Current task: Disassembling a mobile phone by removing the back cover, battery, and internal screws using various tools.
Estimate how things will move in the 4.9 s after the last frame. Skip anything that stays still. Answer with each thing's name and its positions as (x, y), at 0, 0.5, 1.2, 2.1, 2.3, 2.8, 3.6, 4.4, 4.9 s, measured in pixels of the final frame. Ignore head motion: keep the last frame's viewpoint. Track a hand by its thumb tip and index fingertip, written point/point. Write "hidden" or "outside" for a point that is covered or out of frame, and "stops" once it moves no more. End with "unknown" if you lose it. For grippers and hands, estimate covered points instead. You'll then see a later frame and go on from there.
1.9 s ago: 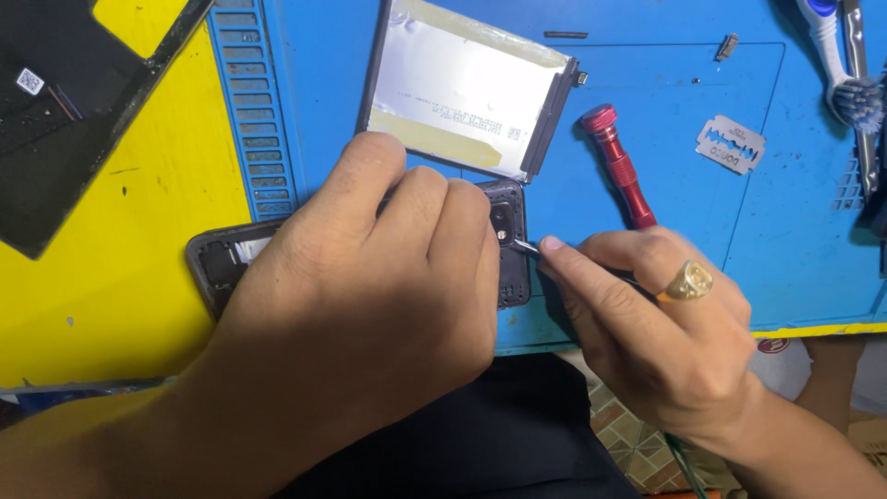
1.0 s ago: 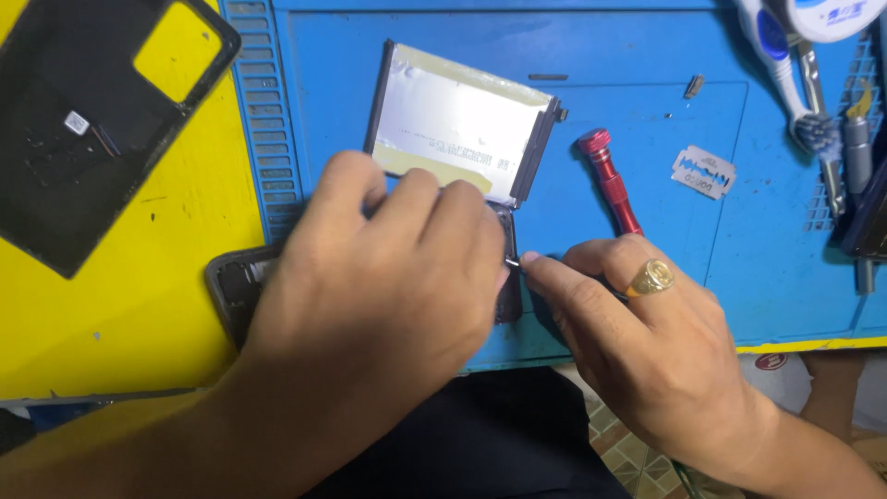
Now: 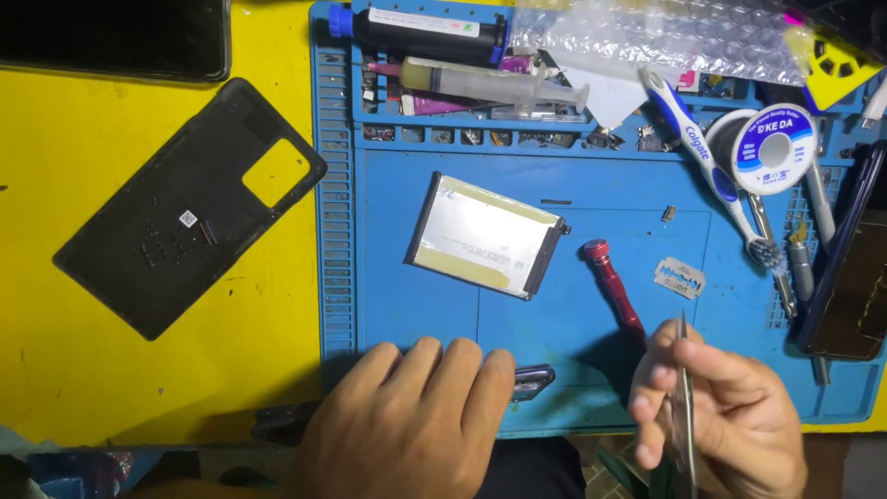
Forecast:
opened dark phone body: (405, 402) (402, 392) (403, 390) (409, 399) (409, 400) (412, 404) (415, 396) (418, 390) (413, 383)
metal tweezers: (685, 409) (723, 398) (774, 435) (712, 428) (697, 403) (689, 382) (689, 364) (671, 350) (678, 381)
left hand: (519, 370)/(484, 383) (515, 366)/(500, 363) (518, 368)/(501, 370) (525, 375)/(501, 382) (526, 374)/(509, 379) (527, 379)/(512, 382) (537, 385)/(542, 398) (561, 384)/(539, 386) (561, 374)/(533, 382)
right hand: (682, 423)/(684, 345) (603, 385)/(617, 359) (681, 421)/(673, 401) (654, 438)/(633, 405) (600, 398)/(627, 390) (615, 386)/(631, 383) (615, 373)/(634, 369) (602, 367)/(623, 358) (599, 379)/(622, 375)

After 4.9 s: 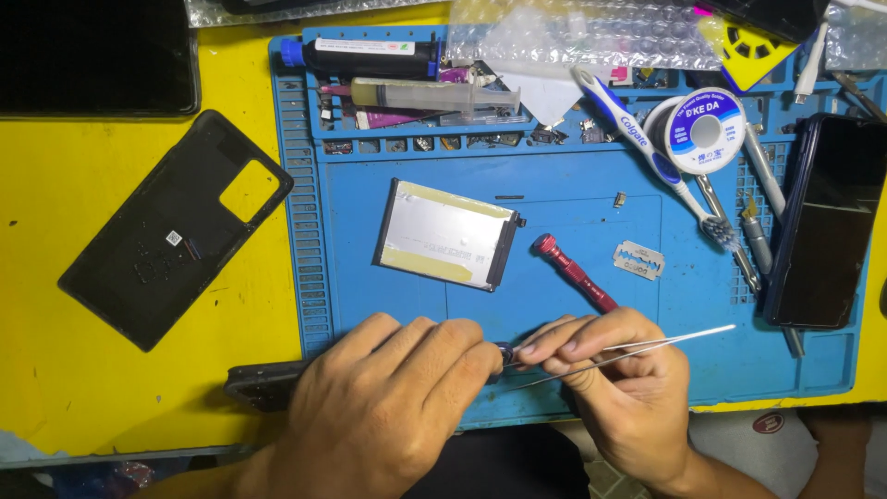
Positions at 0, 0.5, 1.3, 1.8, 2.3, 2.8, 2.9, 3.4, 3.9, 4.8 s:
opened dark phone body: (371, 374) (372, 374) (368, 372) (359, 362) (363, 362) (380, 371) (379, 370) (371, 371) (385, 347) (380, 355)
metal tweezers: (621, 358) (600, 323) (601, 315) (607, 333) (625, 379) (662, 381) (651, 359) (640, 296) (610, 214) (612, 218)
small black camera cover: hidden hidden hidden (473, 346) (469, 327) (473, 331) (471, 334) (458, 325) (464, 322) (470, 319)
left hand: (500, 355)/(478, 365) (497, 358)/(484, 365) (486, 349)/(478, 358) (459, 354)/(466, 352) (466, 360)/(444, 335) (484, 370)/(442, 344) (483, 378)/(444, 348) (462, 361)/(435, 335) (466, 347)/(498, 309) (437, 352)/(477, 302)
right hand: (551, 362)/(570, 357) (543, 344)/(559, 335) (543, 347)/(551, 333) (545, 351)/(557, 335) (556, 373)/(576, 359) (581, 380)/(608, 366) (576, 365)/(604, 350) (575, 334)/(592, 301) (659, 264)/(655, 213) (475, 340)/(496, 320)

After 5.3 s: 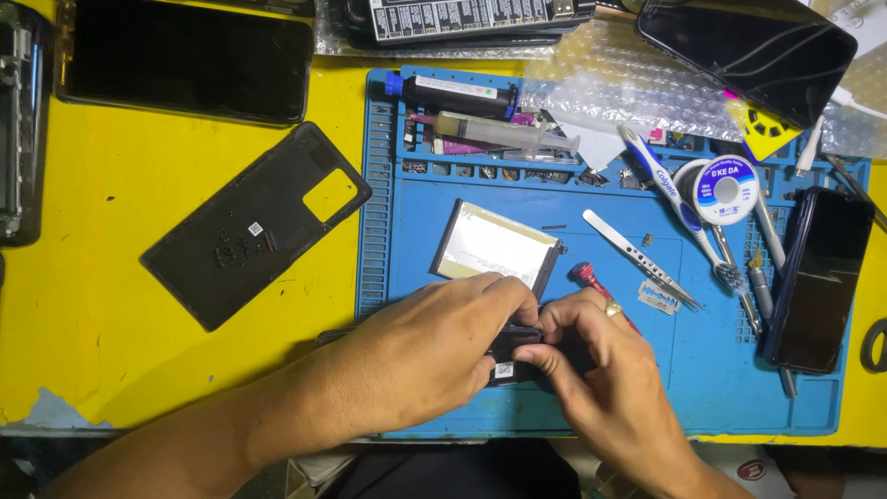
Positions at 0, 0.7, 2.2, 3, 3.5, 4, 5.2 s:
opened dark phone body: (432, 358) (433, 355) (425, 352) (426, 353) (429, 355) (431, 354) (424, 378)
left hand: (488, 364)/(525, 322) (488, 363)/(529, 322) (478, 358)/(519, 312) (477, 359)/(520, 315) (482, 363)/(520, 312) (483, 367)/(526, 317) (482, 394)/(491, 369)
right hand: (523, 351)/(540, 342) (520, 350)/(543, 343) (514, 346)/(528, 317) (514, 353)/(525, 314) (519, 346)/(530, 313) (559, 346)/(557, 326) (261, 170)/(276, 191)

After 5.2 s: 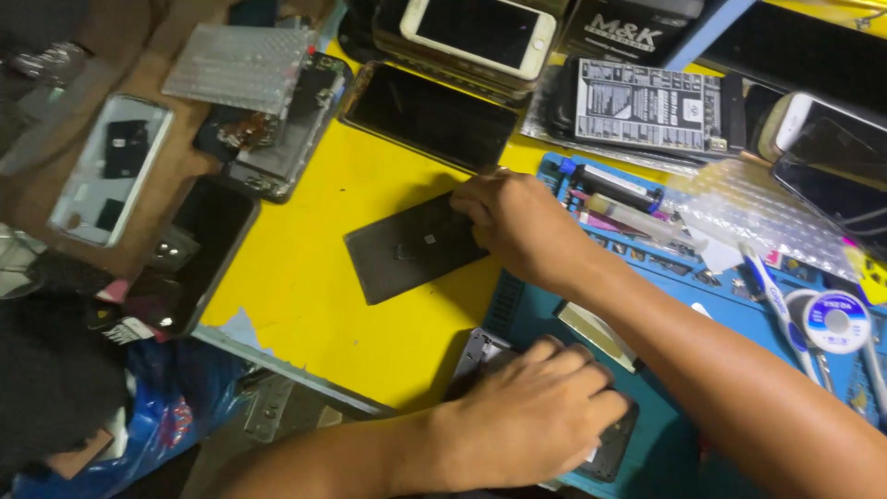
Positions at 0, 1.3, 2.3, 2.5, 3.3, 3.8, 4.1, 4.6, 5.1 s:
red screwdriver: (732, 334) (732, 334) (732, 404) (758, 411) outside (679, 468) (685, 477) (673, 463) (663, 463)
silver phone battery: (604, 333) (379, 203) (363, 242) stops
left hand: (591, 436)/(603, 415) (381, 248)/(369, 155) (527, 481)/(593, 388) (528, 456)/(595, 388) (542, 451)/(582, 411) (579, 403)/(583, 399) (571, 396)/(578, 389) (565, 406)/(574, 391) (541, 436)/(572, 392)
right hand: (466, 203)/(467, 220) (511, 271)/(499, 257) (718, 437)/(735, 412) (724, 428)/(743, 418) outside/(765, 479) outside/(657, 457) outside/(661, 462) (652, 489)/(652, 449) outside

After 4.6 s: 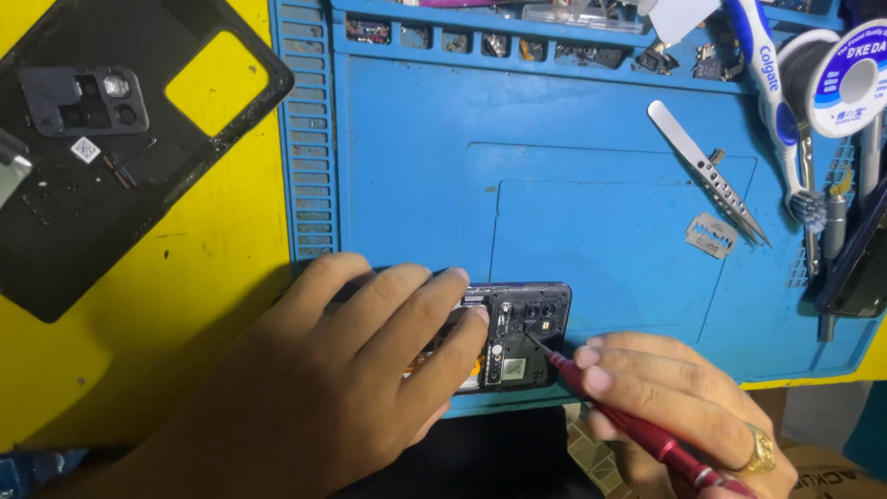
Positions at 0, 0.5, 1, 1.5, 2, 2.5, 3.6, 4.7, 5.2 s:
opened dark phone body: (425, 341) (422, 346) (422, 344) (427, 336) (425, 332) (422, 334) (436, 346) (519, 368) (504, 364)
red screwdriver: (635, 420) (621, 431) (620, 425) (627, 420) (625, 428) (642, 412) (695, 224) (686, 240) (686, 240)
left hand: (460, 354)/(469, 323) (441, 382)/(466, 326) (441, 388)/(474, 328) (438, 386)/(478, 328) (442, 426)/(489, 329) (467, 403)/(499, 341) (441, 424)/(498, 294) (571, 434)/(549, 395) (591, 399)/(557, 390)
right hand: (600, 418)/(596, 365) outside/(630, 489) outside/(633, 488) outside/(636, 483) outside (753, 423)/(624, 414) (678, 294)/(711, 257) (629, 382)/(593, 283) (602, 370)/(570, 292)

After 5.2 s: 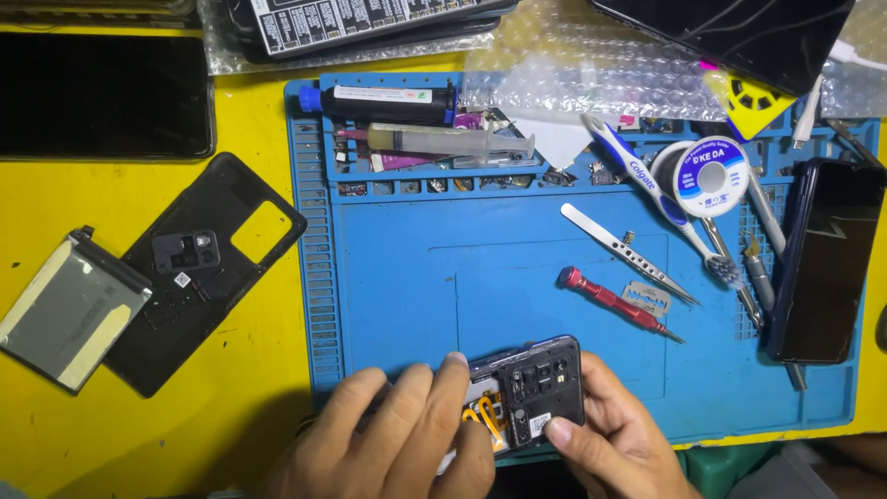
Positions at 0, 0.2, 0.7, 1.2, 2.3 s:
opened dark phone body: (460, 414) (484, 415) (537, 357) (562, 410) (495, 337)
left hand: (493, 430)/(469, 424) outside/(479, 383) (514, 481)/(513, 300) (465, 426)/(513, 289) (513, 430)/(441, 184)
right hand: (549, 419)/(528, 354) (548, 475)/(521, 360) (496, 437)/(517, 324) (623, 363)/(495, 345) (517, 431)/(514, 396)

